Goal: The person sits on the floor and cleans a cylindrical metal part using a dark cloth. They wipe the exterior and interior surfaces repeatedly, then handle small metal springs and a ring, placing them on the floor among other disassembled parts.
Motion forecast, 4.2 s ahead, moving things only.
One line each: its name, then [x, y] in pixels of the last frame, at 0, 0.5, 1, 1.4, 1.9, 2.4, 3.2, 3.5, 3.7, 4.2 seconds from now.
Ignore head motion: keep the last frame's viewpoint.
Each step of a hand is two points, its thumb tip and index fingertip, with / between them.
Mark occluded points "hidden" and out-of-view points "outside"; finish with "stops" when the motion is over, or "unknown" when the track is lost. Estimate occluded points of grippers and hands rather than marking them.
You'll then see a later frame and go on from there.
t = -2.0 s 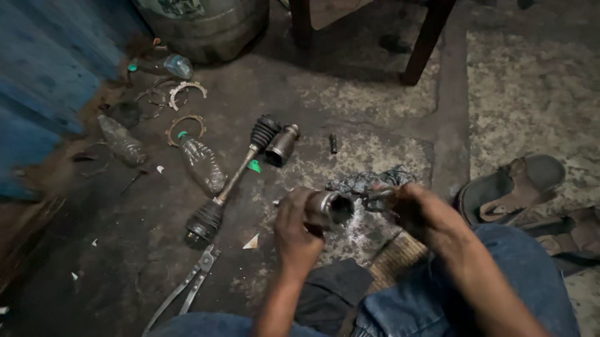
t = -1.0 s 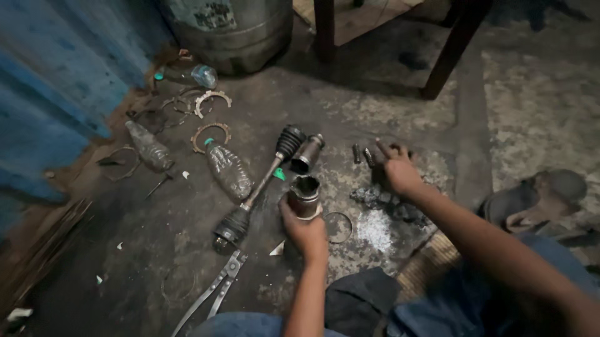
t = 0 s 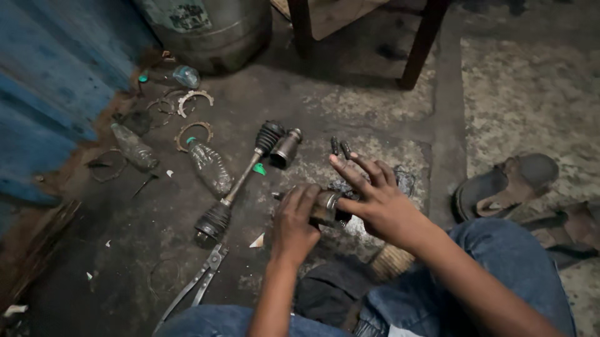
cylindrical metal joint housing with splined shaft: [323, 207] [323, 202] [325, 204] [318, 201] [307, 195] [302, 192] [300, 193] [300, 195] [301, 196] [295, 192]
crumpled greasy black rag: [401, 181] [401, 181] [401, 181] [401, 181] [401, 181] [357, 192] [368, 193] [370, 194] [362, 195] [368, 191]
left hand: [310, 218]/[316, 185] [306, 216]/[310, 183] [313, 217]/[312, 187] [303, 214]/[302, 185] [300, 210]/[291, 182] [302, 208]/[285, 184] [298, 211]/[281, 186] [299, 212]/[282, 187] [301, 215]/[282, 187] [299, 213]/[276, 187]
right hand: [364, 208]/[341, 207] [362, 213]/[339, 203] [347, 234]/[330, 212] [348, 233]/[342, 219] [424, 190]/[396, 175] [392, 206]/[393, 198] [409, 208]/[408, 168] [411, 202]/[412, 191] [397, 205]/[402, 199] [400, 196]/[390, 180]

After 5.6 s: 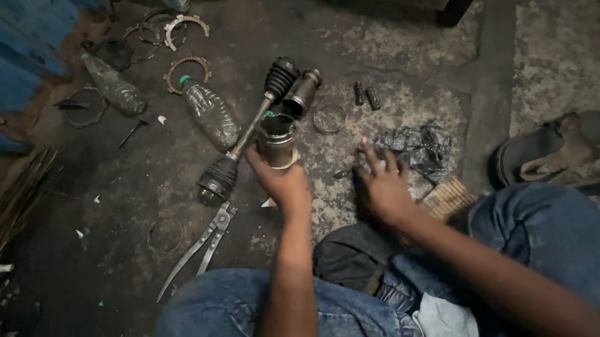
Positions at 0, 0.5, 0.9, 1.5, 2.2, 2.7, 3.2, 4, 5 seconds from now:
cylindrical metal joint housing with splined shaft: [277, 140] [279, 137] [274, 142] [281, 140] [356, 161] [418, 114] [423, 105] [361, 117] [366, 108]
crumpled greasy black rag: [417, 150] [417, 150] [417, 150] [400, 150] [399, 152] [399, 153] [399, 153] [402, 146] [397, 148]
left hand: [293, 148]/[263, 136] [292, 146]/[263, 136] [290, 149]/[257, 137] [298, 151]/[262, 138] [336, 172]/[342, 131] [395, 120]/[425, 86] [409, 99]/[424, 79] [354, 139]/[342, 101] [348, 133]/[339, 96]
right hand: [360, 192]/[357, 164] [339, 187]/[337, 167] [427, 156]/[439, 136] [417, 149]/[415, 138] [416, 170]/[382, 157] [422, 154]/[417, 106] [429, 144]/[417, 125] [444, 145]/[424, 124] [416, 141]/[422, 115]

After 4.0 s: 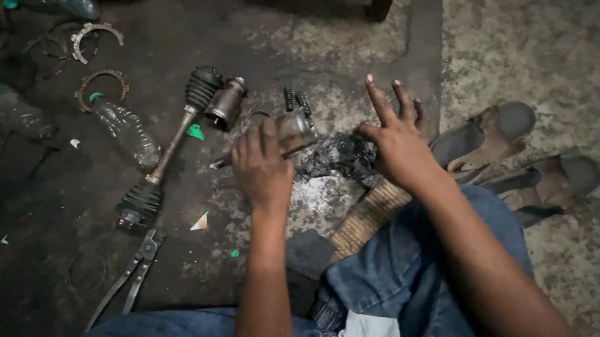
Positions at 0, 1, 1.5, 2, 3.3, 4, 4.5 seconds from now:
cylindrical metal joint housing with splined shaft: [292, 133] [293, 124] [297, 124] [294, 128] [335, 155] [294, 139] [291, 136]
crumpled greasy black rag: [341, 157] [337, 159] [334, 160] [357, 154] [357, 154] [357, 154] [343, 157]
left hand: [289, 155]/[267, 119] [280, 151]/[260, 114] [284, 150]/[267, 111] [288, 140]/[267, 113] [324, 145]/[329, 137] [267, 139]/[272, 123] [272, 145]/[270, 120]
right hand: [382, 155]/[360, 134] [359, 149]/[361, 121] [359, 153]/[356, 152] [377, 140]/[384, 104] [350, 201]/[329, 178] [394, 153]/[375, 124] [358, 182]/[356, 140]

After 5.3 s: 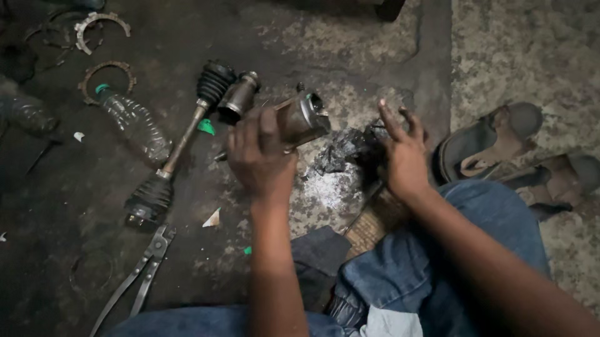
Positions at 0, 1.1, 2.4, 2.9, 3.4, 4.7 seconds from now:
cylindrical metal joint housing with splined shaft: [300, 120] [361, 128] [354, 145] [345, 140] [300, 123] [306, 118]
crumpled greasy black rag: [352, 152] hidden [403, 148] [403, 148] [375, 155] [360, 160]
left hand: [289, 141]/[270, 108] [368, 161]/[335, 103] [338, 136]/[354, 109] [328, 125]/[342, 105] [290, 128]/[288, 94] [295, 131]/[290, 90]
right hand: [384, 158]/[377, 137] [357, 160]/[391, 80] [359, 192]/[344, 140] [358, 183]/[372, 175] [408, 158]/[384, 142] [381, 156]/[372, 148]

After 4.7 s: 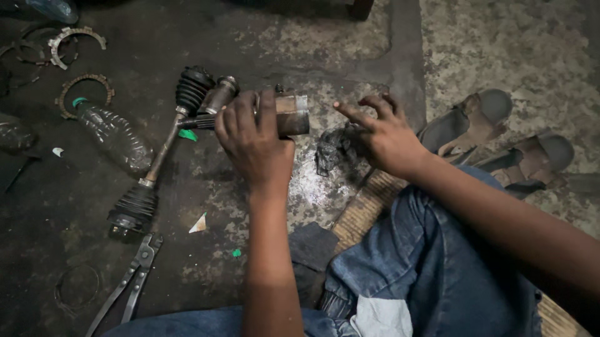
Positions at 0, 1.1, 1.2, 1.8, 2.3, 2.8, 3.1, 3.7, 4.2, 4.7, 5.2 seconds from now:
cylindrical metal joint housing with splined shaft: [286, 115] [282, 115] [282, 114] [279, 114] [280, 130] [317, 137] [336, 141] [336, 145] [352, 142] [357, 130] [339, 159]
crumpled greasy black rag: [339, 151] [342, 146] [343, 146] [356, 142] stops
left hand: [277, 129]/[268, 89] [276, 121]/[260, 94] [273, 125]/[259, 94] [271, 121]/[258, 95] [299, 129]/[271, 96] [327, 134]/[316, 103] [335, 128]/[331, 105] [325, 133]/[332, 116] [338, 129]/[356, 109] [326, 125]/[363, 81] [254, 180]/[298, 154]
right hand: [361, 148]/[352, 141] [362, 145]/[356, 132] [369, 146]/[356, 131] [513, 60]/[449, 45] [364, 150]/[348, 130] [365, 152]/[336, 137] [349, 175]/[326, 134] [348, 194]/[327, 159] [358, 176]/[337, 158] [387, 147]/[361, 143] [357, 186]/[358, 153]

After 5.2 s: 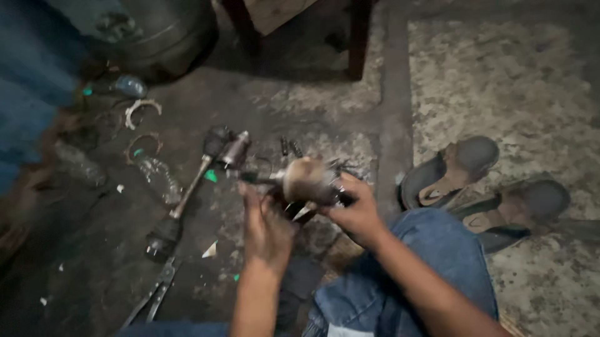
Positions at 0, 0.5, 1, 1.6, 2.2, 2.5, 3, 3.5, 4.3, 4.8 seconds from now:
cylindrical metal joint housing with splined shaft: [309, 183] [279, 203] [289, 200] [244, 208] [249, 200] [243, 199] [218, 205] [228, 206] [231, 202] [237, 202]
crumpled greasy black rag: [347, 171] [347, 171] [347, 171] [347, 171] [340, 182] [338, 185] [348, 183] [350, 185] [350, 183] [336, 195]
left hand: [243, 193]/[284, 179] [255, 183]/[266, 178] [266, 183]/[261, 179] [221, 194]/[228, 188] [223, 189]/[229, 185] [215, 189]/[225, 184] [189, 200]/[201, 187] [198, 198]/[209, 189] [202, 197]/[212, 190] [211, 195]/[219, 189]
right hand: [322, 204]/[323, 178] [300, 219]/[285, 194] [303, 240]/[295, 223] [343, 217]/[334, 176] [355, 197]/[356, 168] [360, 187]/[368, 185] [372, 195]/[366, 163] [373, 191]/[371, 170] [381, 195]/[366, 146] [350, 192]/[351, 194]

